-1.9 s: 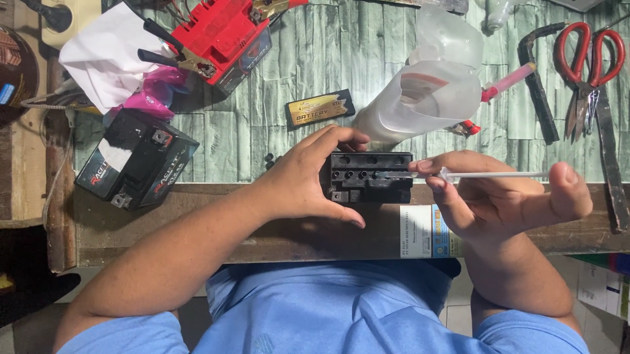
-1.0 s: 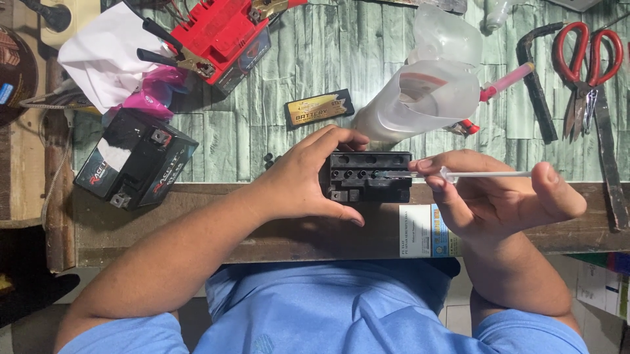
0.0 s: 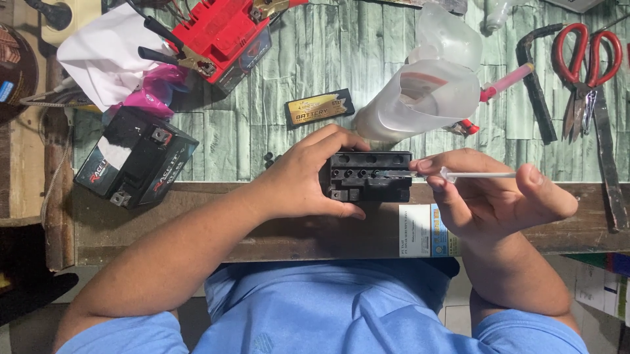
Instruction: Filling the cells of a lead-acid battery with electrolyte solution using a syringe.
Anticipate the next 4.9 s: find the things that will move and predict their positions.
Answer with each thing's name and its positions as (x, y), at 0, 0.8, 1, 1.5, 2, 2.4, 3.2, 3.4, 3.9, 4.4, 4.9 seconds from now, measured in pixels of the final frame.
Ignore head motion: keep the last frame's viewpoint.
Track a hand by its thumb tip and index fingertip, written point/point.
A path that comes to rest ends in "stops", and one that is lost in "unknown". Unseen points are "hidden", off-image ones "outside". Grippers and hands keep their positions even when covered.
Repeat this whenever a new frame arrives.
small clear syringe with white plunger: (440, 175) (441, 176) (441, 176) (440, 177) (440, 177) (439, 177) (435, 177) (436, 177) (469, 172) (536, 199) (627, 63)
left hand: (359, 217)/(367, 153) (359, 219)/(367, 153) (359, 217)/(367, 153) (359, 217)/(367, 153) (359, 217)/(367, 153) (360, 218)/(367, 153) (359, 218)/(366, 153) (359, 218)/(367, 153) (360, 219)/(366, 152) (325, 193)/(343, 130) (359, 203)/(359, 163)
right hand: (445, 180)/(510, 189) (446, 180)/(510, 187) (447, 181)/(507, 190) (447, 183)/(502, 191) (448, 182)/(497, 189) (447, 182)/(488, 181) (440, 179)/(466, 177) (440, 179)/(469, 177) (480, 170)/(528, 172) (558, 199)/(629, 208) outside

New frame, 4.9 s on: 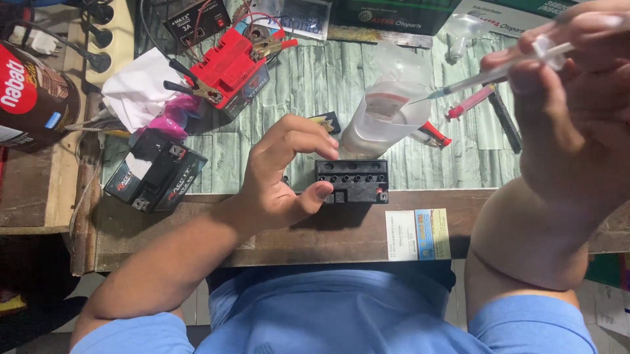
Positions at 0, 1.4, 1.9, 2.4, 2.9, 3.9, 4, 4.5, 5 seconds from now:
small clear syringe with white plunger: (507, 69) (398, 76) (404, 73) stops
left hand: (329, 183)/(331, 156) (399, 90)/(394, 59) (398, 83)/(390, 55) (400, 81)/(389, 53) (400, 87)/(393, 63) (400, 91)/(397, 71) (401, 91)/(398, 72) (404, 88)/(399, 73) (405, 84)/(399, 74)
right hand: (521, 67)/(554, 45) (392, 81)/(406, 74) (403, 72)/(417, 70) (411, 76)/(426, 72) (406, 74)/(418, 73) (396, 74)/(408, 67) (396, 75)/(412, 65) (400, 69)/(421, 62) (405, 60)/(427, 56)

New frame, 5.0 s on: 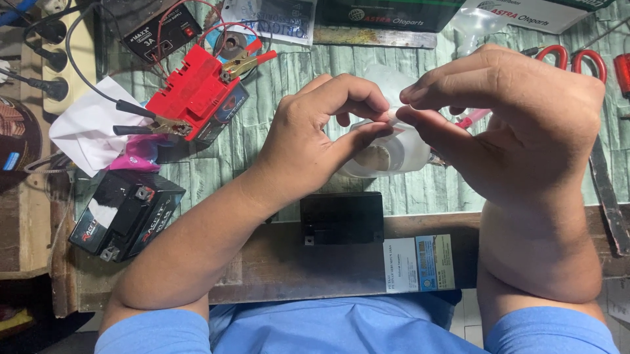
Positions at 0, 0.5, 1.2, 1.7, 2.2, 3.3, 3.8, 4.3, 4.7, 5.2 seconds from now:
small clear syringe with white plunger: (393, 116) (395, 116) (396, 116) (395, 116) (387, 105) (396, 121) (563, 140) (442, 211) (417, 209) (403, 214)
left hand: (393, 128)/(386, 113) (394, 130)/(387, 115) (393, 129)/(387, 114) (391, 132)/(386, 111) (383, 119)/(372, 96) (389, 147)/(383, 100) (226, 160)/(191, 139) (283, 196)/(276, 177) (300, 219)/(297, 181) (325, 262)/(327, 186)
right hand: (391, 105)/(419, 102) (393, 100)/(426, 102) (398, 94)/(437, 98) (400, 98)/(434, 91) (393, 115)/(416, 52) (385, 133)/(457, 82) (491, 142)/(514, 133) (407, 204)/(514, 214) (393, 203)/(473, 213) (382, 211)/(453, 227)

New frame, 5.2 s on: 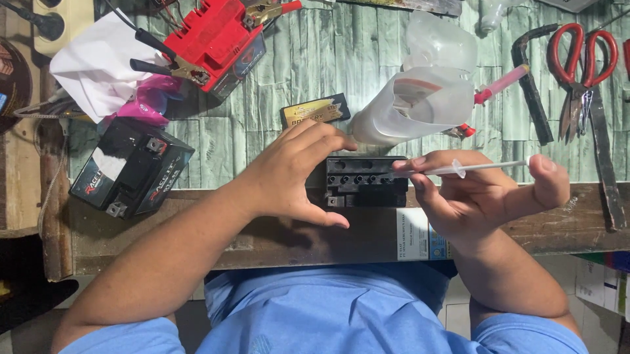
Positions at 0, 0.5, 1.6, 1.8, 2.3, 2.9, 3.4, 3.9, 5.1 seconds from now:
small clear syringe with white plunger: (447, 170) (429, 176) (424, 177) stops
right hand: (416, 172)/(516, 174) (412, 181)/(494, 189) (411, 181)/(485, 191) (412, 180)/(485, 190) (411, 180)/(484, 189) (409, 179)/(482, 189) (408, 180)/(481, 190) (407, 178)/(477, 188) (410, 178)/(471, 188)

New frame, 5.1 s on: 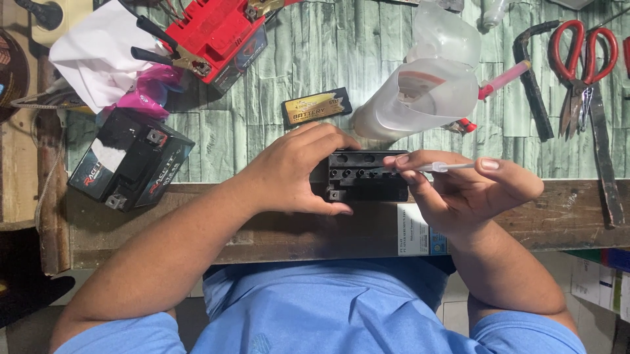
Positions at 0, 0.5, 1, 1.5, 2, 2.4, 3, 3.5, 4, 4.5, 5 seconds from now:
small clear syringe with white plunger: (427, 168) (427, 168) (424, 171) (439, 171) (521, 161) (563, 101) (493, 41) (481, 44) (468, 50) stops
left hand: (349, 213)/(357, 150) (349, 213)/(356, 150) (349, 213)/(358, 150) (348, 214)/(358, 151) (346, 209)/(354, 135) (379, 157)/(375, 116) (503, 72)/(510, 16) (452, 58)/(478, 31) (444, 67)/(477, 23) (437, 70)/(471, 30) (437, 71)/(466, 34)
right hand: (414, 170)/(477, 179) (412, 173)/(474, 172) (410, 180)/(463, 174) (430, 175)/(486, 176) (535, 167)/(605, 162) (606, 96)/outside (504, 27)/outside (465, 52)/(516, 13) (457, 50)/(491, 44) (448, 62)/(482, 45) (448, 61)/(490, 42)

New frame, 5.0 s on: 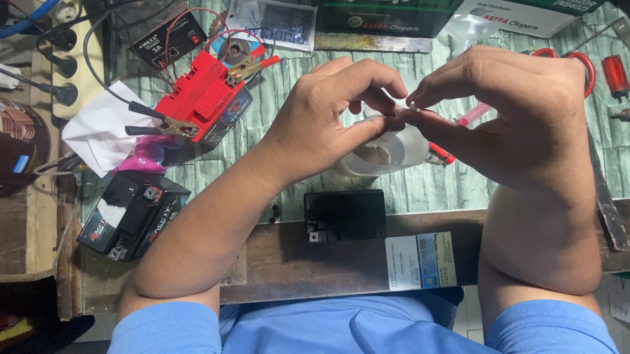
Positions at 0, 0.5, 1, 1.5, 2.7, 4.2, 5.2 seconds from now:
small clear syringe with white plunger: (406, 109) (402, 112) (404, 115) (404, 116) (401, 97) (439, 212) (419, 213)
left hand: (387, 123)/(400, 96) (397, 124)/(399, 102) (402, 129)/(399, 103) (403, 131)/(400, 104) (397, 107)/(389, 76) (288, 209)/(303, 168) (325, 255)/(329, 190)
right hand: (389, 119)/(420, 103) (391, 120)/(426, 97) (395, 112)/(429, 96) (399, 103)/(433, 95) (392, 119)/(431, 45) (477, 204)/(434, 213) (482, 224)/(419, 205)

